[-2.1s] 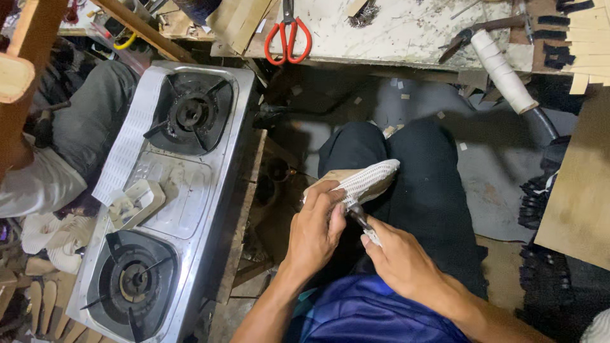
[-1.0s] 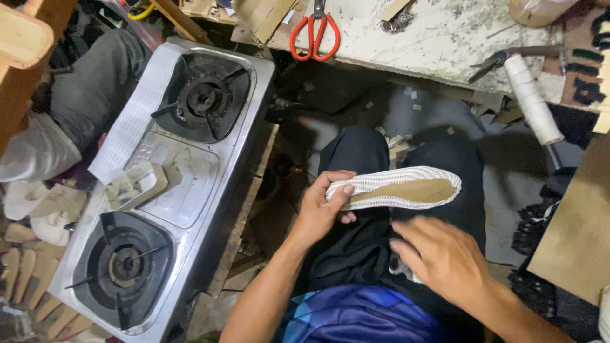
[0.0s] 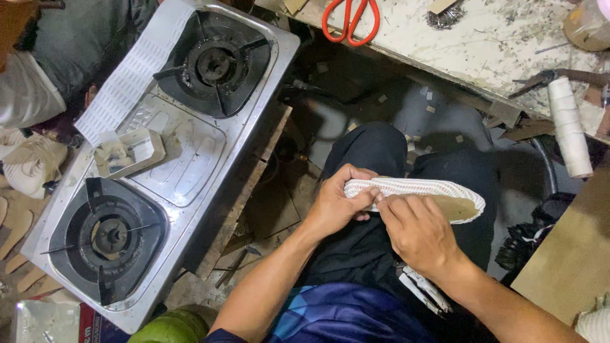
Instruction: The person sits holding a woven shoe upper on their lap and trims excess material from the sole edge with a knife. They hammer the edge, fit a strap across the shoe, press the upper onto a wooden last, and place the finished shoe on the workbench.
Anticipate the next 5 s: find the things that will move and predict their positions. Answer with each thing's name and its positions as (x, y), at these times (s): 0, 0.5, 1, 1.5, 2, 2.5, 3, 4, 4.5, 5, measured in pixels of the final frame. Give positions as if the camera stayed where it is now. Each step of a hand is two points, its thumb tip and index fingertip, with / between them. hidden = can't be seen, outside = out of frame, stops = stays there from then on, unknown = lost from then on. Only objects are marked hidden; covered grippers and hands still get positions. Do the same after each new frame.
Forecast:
white woven shoe on a wooden last: (417, 198) (415, 193) (417, 192) (419, 191) (421, 192) (418, 188) (417, 186) (436, 195) (442, 200) (399, 134)
hammer with white wrapped handle: (567, 119) (565, 105) (423, 231) (435, 225) (463, 264) (472, 300) (419, 216) outside (555, 270) outside
left hand: (375, 191)/(372, 181) (371, 181)/(371, 171) (373, 177)/(373, 169) (377, 207)/(371, 156) (378, 206)/(374, 161) (377, 207)/(369, 162) (374, 202)/(365, 157) (393, 192)/(404, 166) (396, 198)/(412, 167) (376, 149)/(411, 159)
right hand: (390, 222)/(381, 201) (559, 130)/(588, 113) (418, 253)/(428, 227) (428, 252)/(441, 225) (432, 274)/(444, 244) (418, 279)/(426, 234) (405, 233)/(413, 207) (569, 289)/(586, 255) (517, 268)/(516, 258) outside

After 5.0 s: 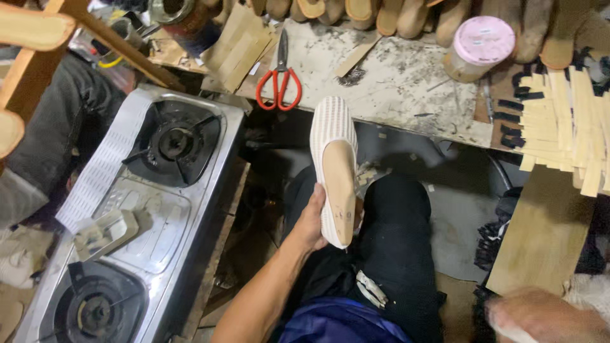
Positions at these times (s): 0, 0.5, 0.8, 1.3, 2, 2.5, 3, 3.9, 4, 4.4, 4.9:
white woven shoe on a wooden last: (335, 170) (317, 174) (316, 182) (300, 186) (287, 167) (305, 171) (294, 184) (326, 223) (328, 227) (326, 239) (329, 261)
metal pincers with white wrapped handles: (371, 289) (371, 289) (371, 289) (371, 289) (385, 269) (359, 272) (366, 233) (389, 99) stops
hammer with white wrapped handle: (510, 329) (377, 303) (419, 221) (444, 116) (453, 134) stops
left hand: (317, 185)/(351, 188) (298, 167)/(335, 177) (292, 170)/(334, 178) (276, 177)/(319, 181) (275, 174)/(317, 178) (311, 200)/(325, 180) (285, 185)/(312, 183) (315, 218)/(337, 235) (317, 215)/(343, 235) (314, 228)/(315, 201) (333, 245)/(327, 237)
right hand: (524, 299)/(543, 264) (380, 313)/(380, 288) (410, 237)/(427, 214) (443, 145)/(452, 129) (380, 279)/(381, 249) (361, 284)/(350, 280) (362, 238)/(365, 233) (348, 233)/(318, 174) (354, 241)/(320, 202) (337, 251)/(334, 229) (332, 278)/(340, 248)

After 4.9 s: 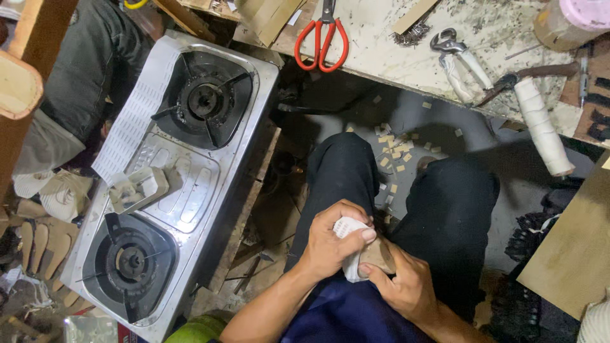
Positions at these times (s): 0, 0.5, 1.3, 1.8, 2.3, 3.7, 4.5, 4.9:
white woven shoe on a wooden last: (362, 248) (370, 257) (388, 282) (386, 290) (375, 249) (378, 243) (404, 197) (405, 192)
hammer with white wrapped handle: (539, 118) (539, 118) (539, 118) (539, 118) (539, 118) (539, 118) (535, 104) (457, 290)
left hand: (370, 233)/(364, 224) (367, 288)/(376, 212) (382, 330)/(396, 241) (395, 327)/(405, 252) (378, 275)/(372, 202) (378, 262)/(377, 210) (358, 207)/(352, 166) (364, 203)/(355, 161)
right hand: (363, 264)/(375, 234) (383, 274)/(379, 244) (382, 299)/(407, 232) (382, 299)/(390, 237) (375, 268)/(366, 240) (375, 266)/(393, 213) (528, 128)/(544, 100) (400, 256)/(398, 220)

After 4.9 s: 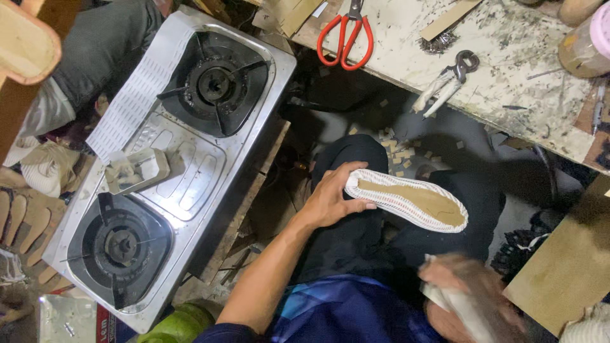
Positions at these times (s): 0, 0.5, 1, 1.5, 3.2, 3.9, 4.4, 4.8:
white woven shoe on a wooden last: (407, 200) (413, 198) (415, 201) (410, 204) (445, 225) (454, 272) (459, 274) (463, 281)
hammer with white wrapped handle: (462, 305) (392, 226) (427, 230) (458, 255) (537, 108) (545, 143) stops
white strap with buckle: hidden hidden hidden hidden hidden hidden outside (588, 207)
left hand: (370, 208)/(365, 165) (369, 210)/(364, 167) (371, 215)/(365, 172) (360, 156)/(361, 139) (402, 258)/(420, 217) (439, 332)/(443, 254) (440, 330)/(441, 258) (443, 284)/(443, 249)
right hand: (405, 266)/(408, 231) (391, 243)/(400, 213) (420, 247)/(422, 233) (434, 261)/(451, 245) (515, 144)/(533, 120) outside outside (580, 244)/(579, 231)

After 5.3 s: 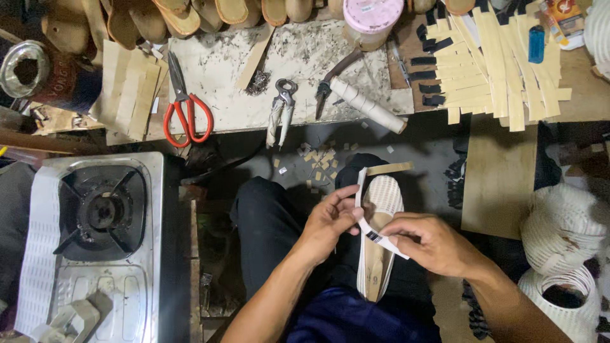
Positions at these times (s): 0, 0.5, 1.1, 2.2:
white strap with buckle: (368, 229) (375, 252) (348, 233) (346, 206)
white strap with tan backing: (389, 169) (374, 158) (493, 49) hidden
left hand: (356, 210)/(358, 190) (373, 254)/(379, 231) (336, 247)/(339, 221) (347, 223)/(348, 216)
right hand: (395, 243)/(384, 235) (381, 192)/(368, 177) (467, 76)/(448, 68) (364, 214)/(354, 201)

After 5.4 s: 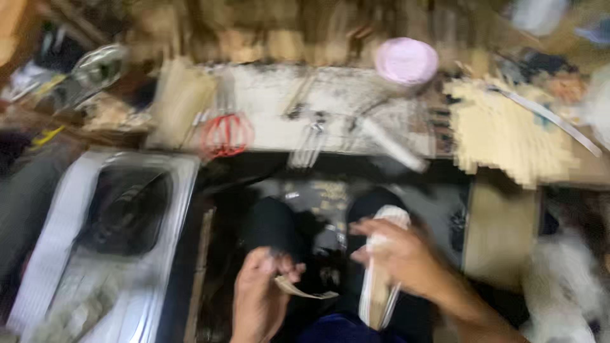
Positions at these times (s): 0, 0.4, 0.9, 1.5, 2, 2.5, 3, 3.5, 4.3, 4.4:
white woven shoe on a wooden last: (383, 267) (383, 267) (383, 267) (383, 267) (383, 267) (383, 267) (383, 267) (383, 267) (304, 293) (302, 295)
white strap with buckle: (303, 290) (281, 307) (336, 304) (368, 301) (374, 292) (370, 297) (372, 294) (370, 296) (305, 310) (303, 314)
left hand: (266, 263)/(276, 261) (237, 257)/(259, 260) (285, 287)/(289, 258) (350, 281)/(366, 277) (347, 275)/(346, 287) (345, 283)/(349, 292) (351, 283)/(351, 293) (347, 285)/(347, 292) (287, 300)/(301, 294) (285, 300)/(299, 295)
right hand: (369, 251)/(372, 211) (317, 341)/(303, 309) (378, 334)/(366, 314) (406, 324)/(399, 325) (411, 317)/(405, 319) (399, 318)/(394, 320) (394, 316)/(389, 318) (389, 314)/(386, 320) (343, 315)/(336, 312) (342, 317)/(335, 314)

